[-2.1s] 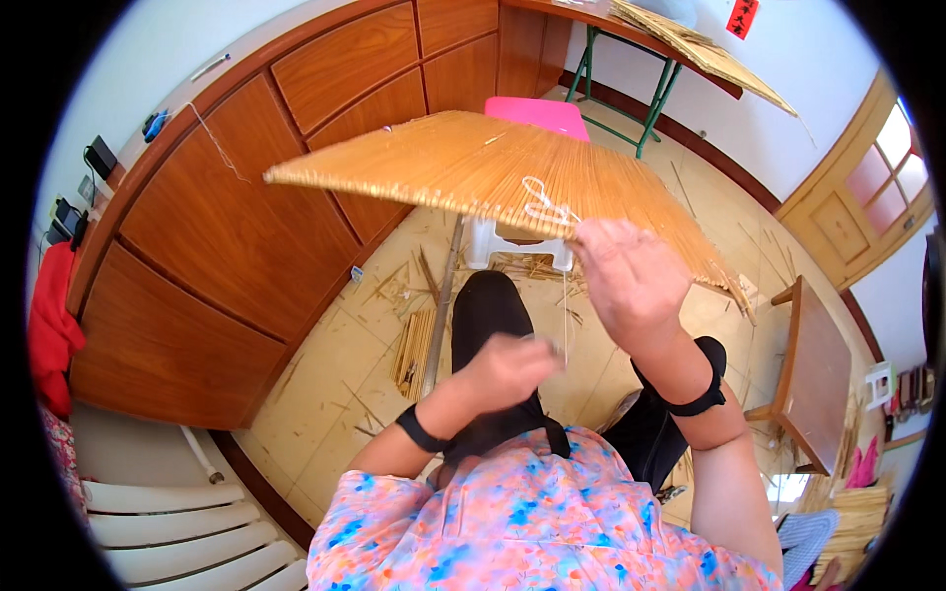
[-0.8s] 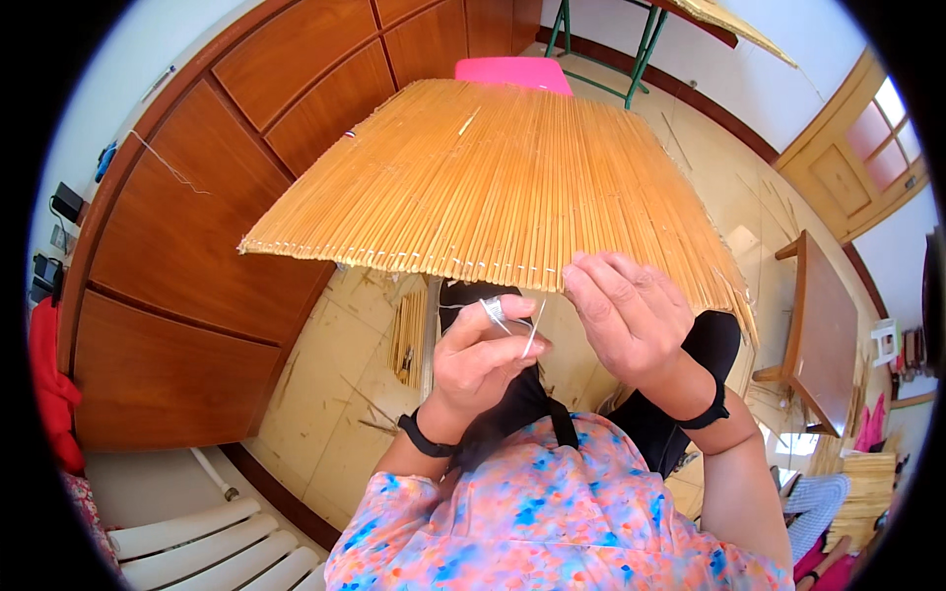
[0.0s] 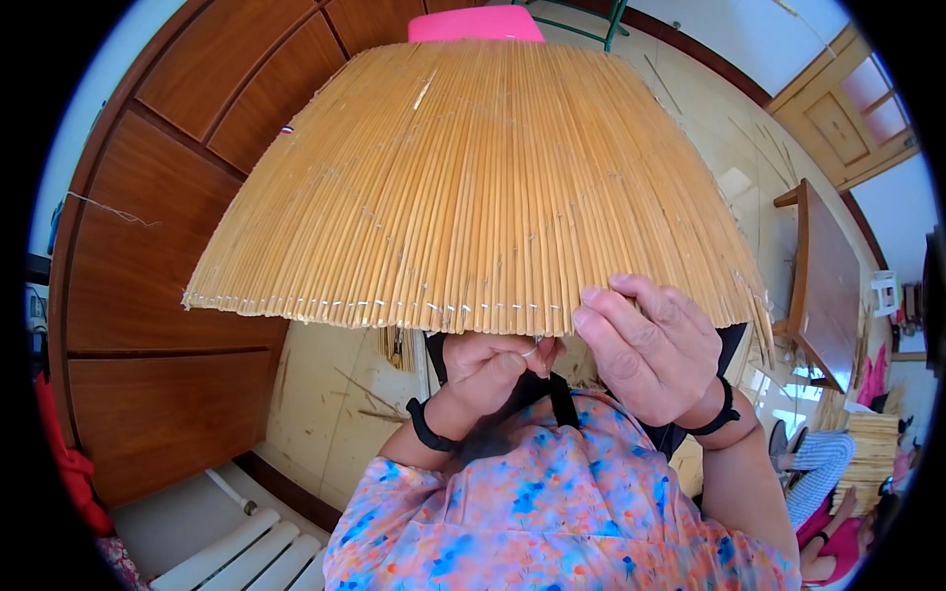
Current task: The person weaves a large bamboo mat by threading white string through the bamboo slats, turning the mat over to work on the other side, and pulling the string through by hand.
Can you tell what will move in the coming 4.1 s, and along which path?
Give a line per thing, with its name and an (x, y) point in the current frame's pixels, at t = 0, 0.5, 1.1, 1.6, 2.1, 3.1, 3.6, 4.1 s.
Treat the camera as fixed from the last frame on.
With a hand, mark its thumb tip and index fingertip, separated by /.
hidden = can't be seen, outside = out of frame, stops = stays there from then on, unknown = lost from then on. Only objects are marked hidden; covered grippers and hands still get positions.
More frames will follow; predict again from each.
large bamboo slat mat: (480, 185) (431, 59) outside outside outside outside (381, 9) (443, 198)
white string: (528, 352) (460, 328) outside outside outside outside (541, 73) hidden
metal sewing needle: hidden hidden outside outside outside outside (547, 51) hidden
left hand: (510, 358)/(539, 359) (418, 305)/(418, 285) (521, 51)/(528, 47) (506, 9)/outside (502, 4)/outside (505, 14)/outside (525, 141)/(529, 106) (543, 339)/(544, 329)
right hand: (596, 339)/(586, 305) (606, 86)/(607, 42) outside outside outside outside (586, 10)/outside (584, 358)/(558, 327)

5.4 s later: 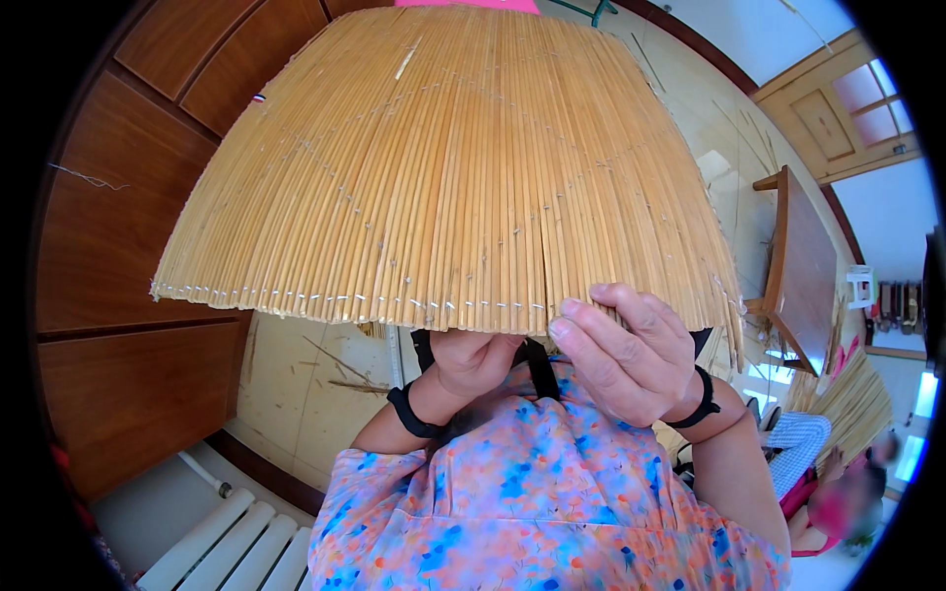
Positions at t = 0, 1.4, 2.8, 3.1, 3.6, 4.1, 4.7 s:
large bamboo slat mat: (466, 165) (472, 165) (479, 165) (481, 167) (501, 172) (505, 172) (486, 159)
left hand: (523, 324)/(526, 308) (513, 337)/(516, 314) (497, 316)/(509, 311) (508, 320)/(517, 314) (484, 347)/(487, 342) (499, 283)/(506, 274) (468, 267)/(473, 262)
right hand: (579, 350)/(562, 321) (576, 349)/(560, 315) (580, 349)/(567, 316) (557, 342)/(556, 323) (554, 324)/(550, 312) (556, 332)/(554, 322) (539, 301)/(526, 305)

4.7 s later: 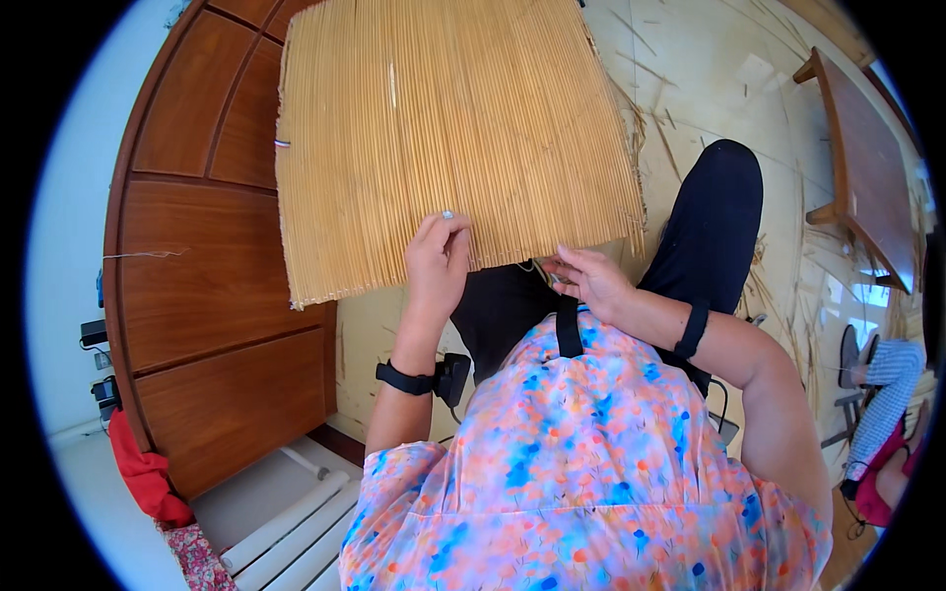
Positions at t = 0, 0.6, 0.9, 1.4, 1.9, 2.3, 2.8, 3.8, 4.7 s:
large bamboo slat mat: (455, 130) (448, 118) (459, 118) (462, 124) (464, 118) (479, 108) (475, 107) (461, 135) (474, 139)
white string: (528, 267) (528, 267) (528, 267) hidden hidden hidden hidden (379, 229) (400, 209)
left hand: (464, 231)/(466, 225) (450, 232)/(450, 229) (470, 242)/(469, 231) (532, 230)/(529, 220) (518, 240)/(517, 234) (501, 252)/(509, 240) (512, 245)/(516, 240) (463, 236)/(464, 223) (184, 132)/(246, 28)
right hand: (559, 246)/(551, 254) (566, 225)/(555, 230) (581, 187)/(575, 189) (562, 216)/(561, 209) (523, 235)/(523, 228) (512, 246)/(510, 243) (517, 240)/(515, 235) (532, 240)/(533, 243) (534, 235)/(535, 240)

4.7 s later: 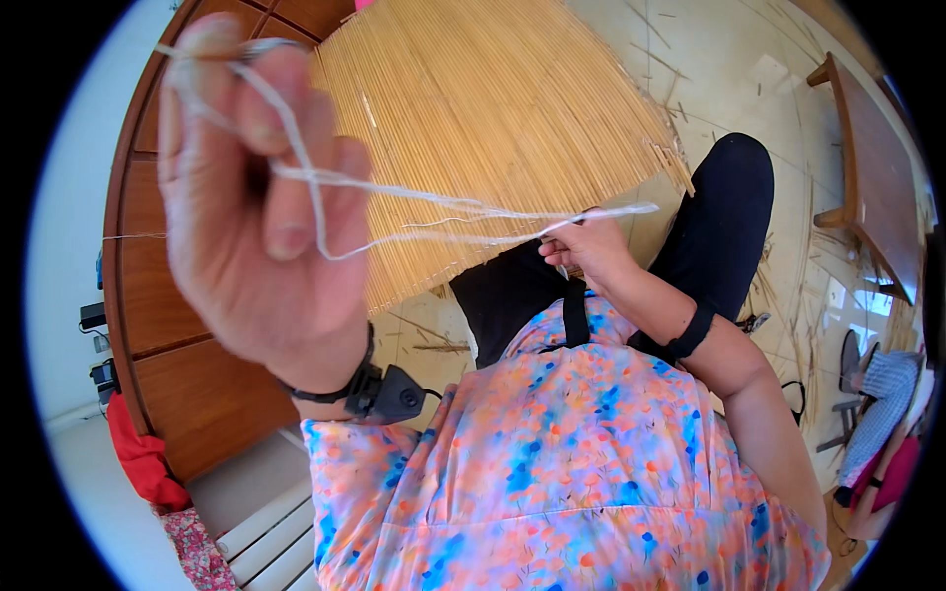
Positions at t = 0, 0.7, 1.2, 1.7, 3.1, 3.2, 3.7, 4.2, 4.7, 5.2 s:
large bamboo slat mat: (480, 126) (471, 121) (483, 129) (468, 136) (476, 133) (472, 131) (475, 127) (492, 116) (344, 34) hidden
white string: (406, 199) (415, 162) (381, 195) (389, 206) (389, 204) (390, 204) (392, 205) (390, 199) (292, 135) (292, 135)
metal sewing needle: (200, 52) (223, 111) (229, 124) (523, 238) hidden hidden hidden hidden (315, 109) (315, 109)
left hand: (184, 123)/(249, 15) (151, 48)/outside (214, 145)/(217, 138) (484, 247)/(492, 237) (506, 239)/(507, 237) (513, 243)/(511, 242) (518, 233)/(517, 231) (498, 264)/(480, 232) (348, 193)/(320, 160) (94, 403)/(64, 380)
right hand: (539, 223)/(539, 228) (533, 219)/(533, 223) (538, 221)/(537, 224) (541, 227)/(542, 221) (537, 230)/(542, 221) (539, 229)/(546, 221) (536, 232)/(546, 231) (555, 220)/(556, 211) (569, 170)/(551, 150) (656, 106)/(637, 76)

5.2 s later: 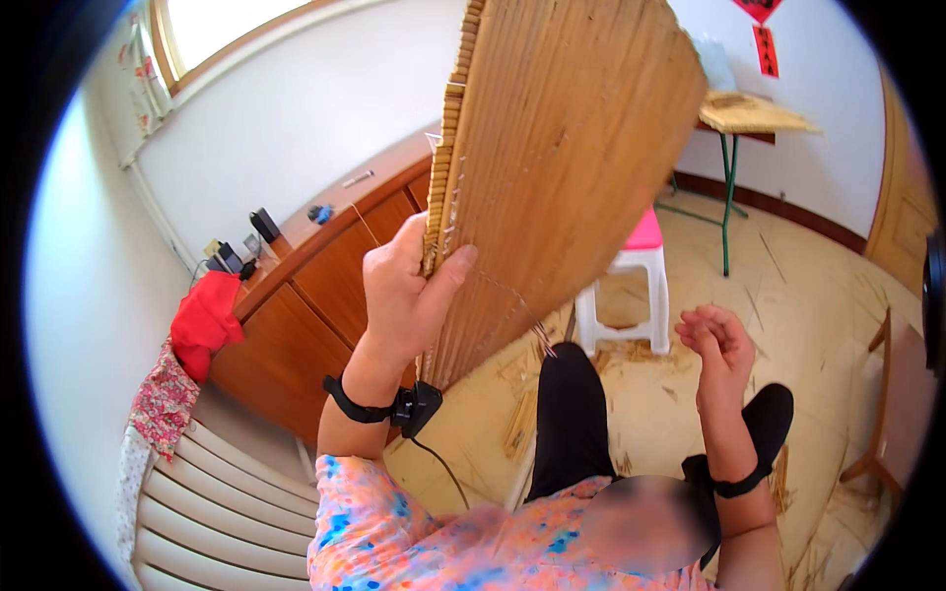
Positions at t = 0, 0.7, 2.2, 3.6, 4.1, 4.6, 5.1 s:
large bamboo slat mat: (547, 155) (705, 211) (591, 231) (591, 192) (607, 252) (609, 256) (591, 249)
white string: (436, 142) hidden (586, 205) (578, 152) (559, 182) (540, 212) (522, 240)
left hand: (467, 248)/(456, 224) (555, 289)/(550, 254) (557, 232)/(565, 214) (551, 173)/(550, 169) (568, 261)/(567, 257) (576, 287)/(574, 279) (601, 295)/(603, 287)
right hand: (701, 324)/(697, 310) (746, 328)/(748, 309) (648, 243)/(642, 218) (632, 183)/(627, 164) (620, 297)/(607, 276) (625, 320)/(613, 301) (632, 301)/(627, 285)

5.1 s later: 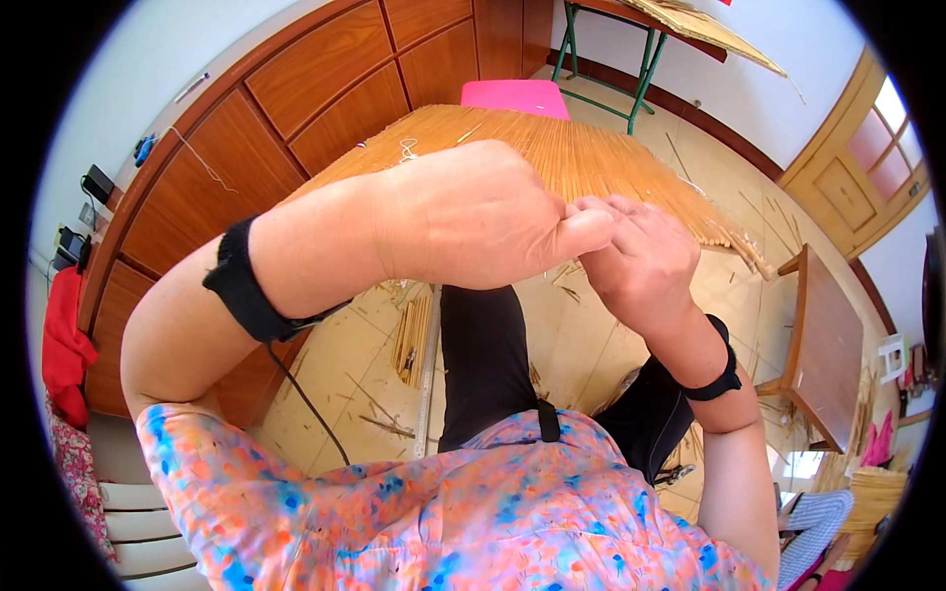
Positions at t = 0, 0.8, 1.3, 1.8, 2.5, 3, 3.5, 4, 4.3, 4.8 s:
large bamboo slat mat: (517, 155) (504, 107) (499, 110) (473, 121) (487, 146) (502, 166) (481, 117) (479, 53) (470, 39) (470, 26)
white string: (409, 149) (527, 102) (511, 181) (479, 251) (492, 268) (502, 286) (476, 305) (516, 159) (519, 49) (517, 22)
metal sewing needle: hidden hidden hidden hidden (443, 291) (468, 268) (490, 197) (519, 108) (538, 52) (531, 22)
left hand: (538, 234)/(544, 223) (546, 196)/(534, 188) (449, 252)/(454, 259) (334, 375)/(335, 376) (489, 307)/(489, 310) (471, 285)/(487, 293) (439, 292)/(447, 288) (422, 183)/(424, 182) (507, 84)/(509, 85) (498, 52)/(501, 46)
right hand: (578, 238)/(573, 216) (591, 119)/(581, 100) (585, 122)/(583, 105) (577, 155)/(573, 134) (573, 213)/(558, 182) (574, 253)/(561, 222) (595, 154)/(579, 122) (571, 32)/(565, 4) (561, 22)/outside outside

